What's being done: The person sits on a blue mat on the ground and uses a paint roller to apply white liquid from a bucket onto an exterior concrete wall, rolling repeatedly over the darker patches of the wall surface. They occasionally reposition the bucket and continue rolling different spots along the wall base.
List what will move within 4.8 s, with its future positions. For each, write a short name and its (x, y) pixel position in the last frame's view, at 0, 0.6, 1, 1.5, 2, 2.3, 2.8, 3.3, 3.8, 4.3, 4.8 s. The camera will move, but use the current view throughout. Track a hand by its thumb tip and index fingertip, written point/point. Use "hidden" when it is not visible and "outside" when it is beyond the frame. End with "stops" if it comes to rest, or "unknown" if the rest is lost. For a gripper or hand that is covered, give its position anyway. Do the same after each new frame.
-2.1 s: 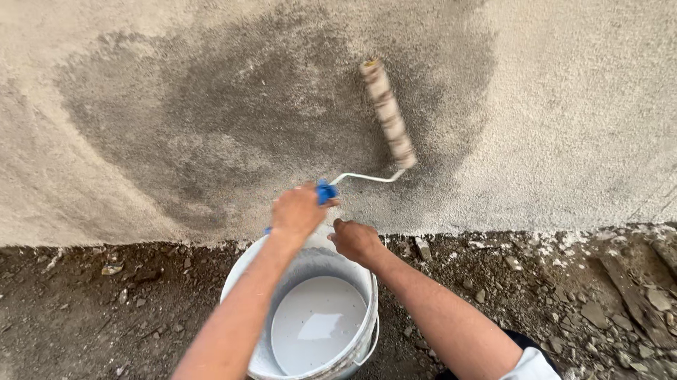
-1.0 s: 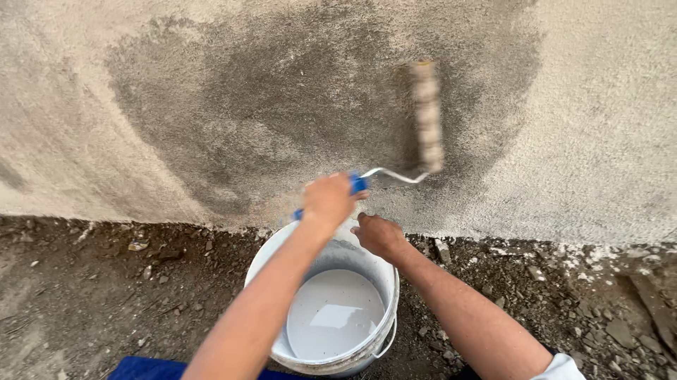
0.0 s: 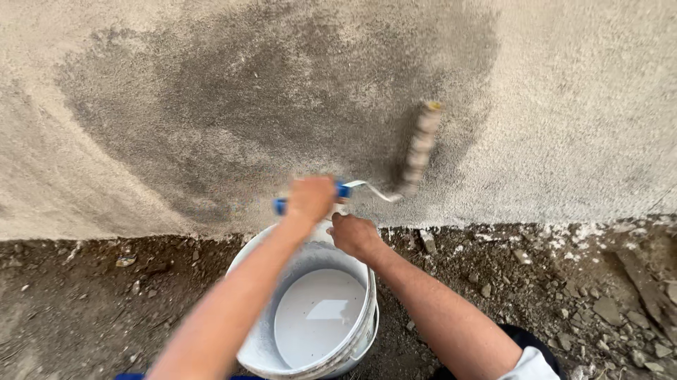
paint roller with blue handle: (381, 179) (303, 172) (171, 182) (177, 158) (198, 139) (218, 219) (227, 109) (227, 205) (223, 240) (206, 206) (205, 210)
white plastic paint bucket: (304, 302) (306, 296) (306, 293) (309, 289) (310, 289) (306, 289) (308, 292) (310, 291) (314, 288) (321, 286) (323, 286)
left hand: (329, 189)/(325, 187) (237, 181)/(232, 180) (158, 219)/(124, 234) (182, 202)/(181, 219) (207, 186)/(205, 207) (223, 251)/(209, 274) (226, 161)/(213, 184) (224, 242)/(212, 259) (230, 272)/(218, 291) (230, 253)/(223, 256) (222, 259)/(219, 260)

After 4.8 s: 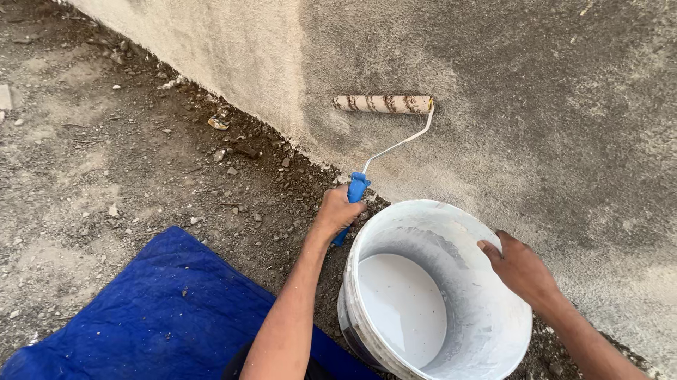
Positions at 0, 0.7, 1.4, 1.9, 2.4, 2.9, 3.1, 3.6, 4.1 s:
paint roller with blue handle: (381, 146) (409, 152) (430, 142) (427, 147) (429, 146) (453, 132) (496, 111) (425, 150) (488, 121)
left hand: (364, 203)/(359, 202) (373, 199)/(360, 184) (396, 182)/(370, 185) (391, 190)/(368, 199) (391, 189)/(369, 200) (415, 175)/(382, 178) (445, 154)/(411, 155) (389, 186)/(361, 183) (438, 165)/(405, 167)

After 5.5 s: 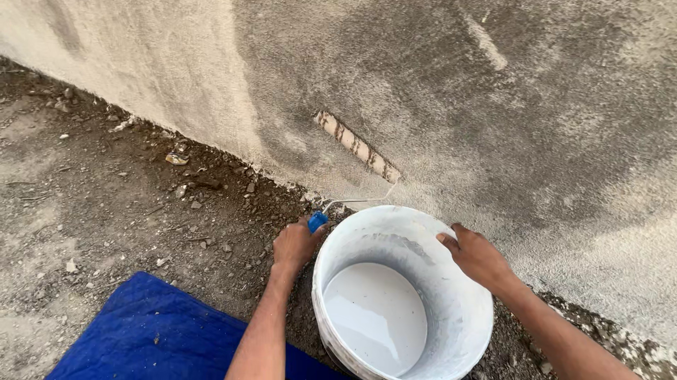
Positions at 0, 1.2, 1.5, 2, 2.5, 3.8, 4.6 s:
paint roller with blue handle: (349, 188) (332, 203) (333, 198) (347, 178) (351, 170) (380, 161) (557, 127)
left hand: (328, 224)/(309, 230) (324, 234)/(304, 256) (325, 229)/(305, 251) (341, 213)/(326, 233) (340, 209)/(320, 222) (359, 198)/(327, 209) (499, 163)/(457, 153)
right hand: (440, 235)/(453, 231) (442, 237)/(454, 233) (441, 237)/(454, 234) (440, 236)/(452, 234) (439, 237)/(451, 239) (450, 237)/(459, 236) (450, 238)/(460, 244)

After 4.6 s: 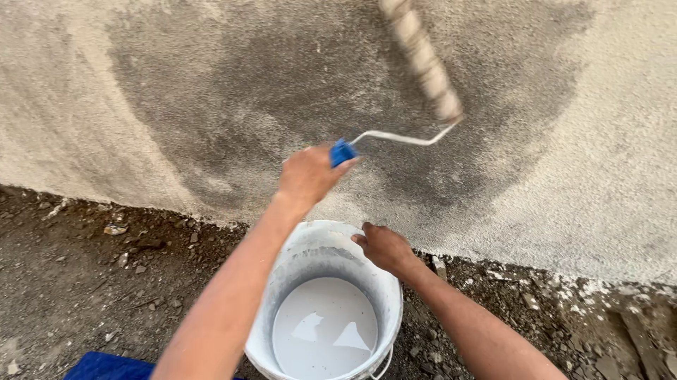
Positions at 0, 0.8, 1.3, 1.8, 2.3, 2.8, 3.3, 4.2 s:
paint roller with blue handle: (394, 121) (356, 173) (459, 188) (362, 186) (439, 206) (361, 194) (409, 204) (200, 168)
left hand: (356, 163)/(328, 163) (321, 202)/(293, 196) (407, 200)/(388, 184) (317, 203)/(295, 190) (394, 217)/(381, 200) (313, 204)/(302, 188) (364, 196)/(359, 187) (181, 204)/(146, 226)

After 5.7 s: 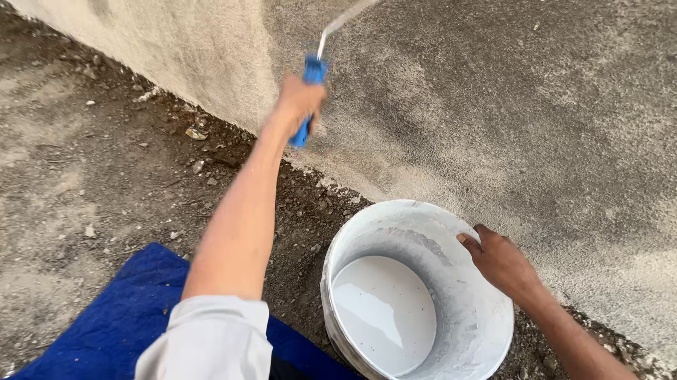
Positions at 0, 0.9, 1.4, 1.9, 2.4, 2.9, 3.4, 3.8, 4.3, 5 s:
paint roller with blue handle: (341, 21) (330, 201) (335, 165) (340, 147) (385, 130) (481, 135) (546, 178) (530, 200) (667, 228) (501, 13)
white plastic paint bucket: (416, 292) (418, 297) (415, 300) (415, 300) (409, 299) (394, 297) (394, 297) (394, 297) (405, 290) (411, 291)
left hand: (326, 97)/(324, 96) (311, 242)/(309, 245) (315, 213)/(310, 215) (341, 193)/(325, 207) (369, 193)/(351, 208) (459, 238)/(441, 251) (510, 295)/(472, 271) (537, 346)/(506, 303) (398, 199)/(369, 187) (386, 208)/(361, 205)
right hand: (460, 237)/(475, 233) (461, 238)/(477, 235) (462, 239)/(476, 234) (460, 240)/(474, 241) (456, 240)/(474, 237) (469, 272)/(477, 245) (480, 322)/(481, 291) (515, 322)/(528, 301) (674, 340)/outside (550, 109)/(576, 59)

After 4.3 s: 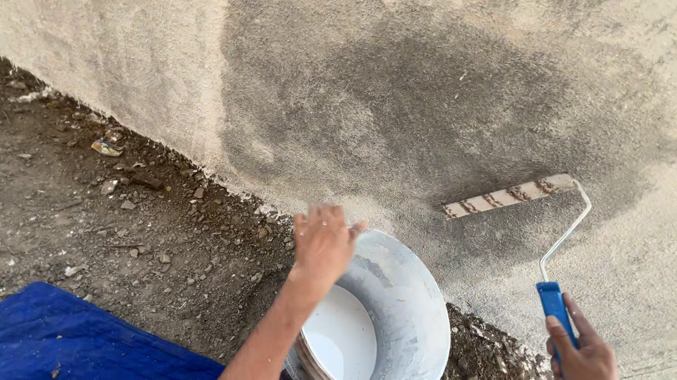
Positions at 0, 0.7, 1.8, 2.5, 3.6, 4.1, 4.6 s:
paint roller with blue handle: (540, 245) (449, 87) (499, 200) (380, 64) (335, 80) (341, 98) (480, 217)
left hand: (367, 223)/(337, 213) (351, 232)/(322, 230) (356, 240)/(325, 234) (357, 238)/(329, 232) (357, 240)/(328, 233) stops
right hand: (552, 324)/(566, 300) (483, 158)/(494, 126) (515, 271)/(524, 247) (409, 118)/(421, 87) (374, 140)/(394, 148) (381, 156)/(399, 158) (493, 270)/(516, 273)

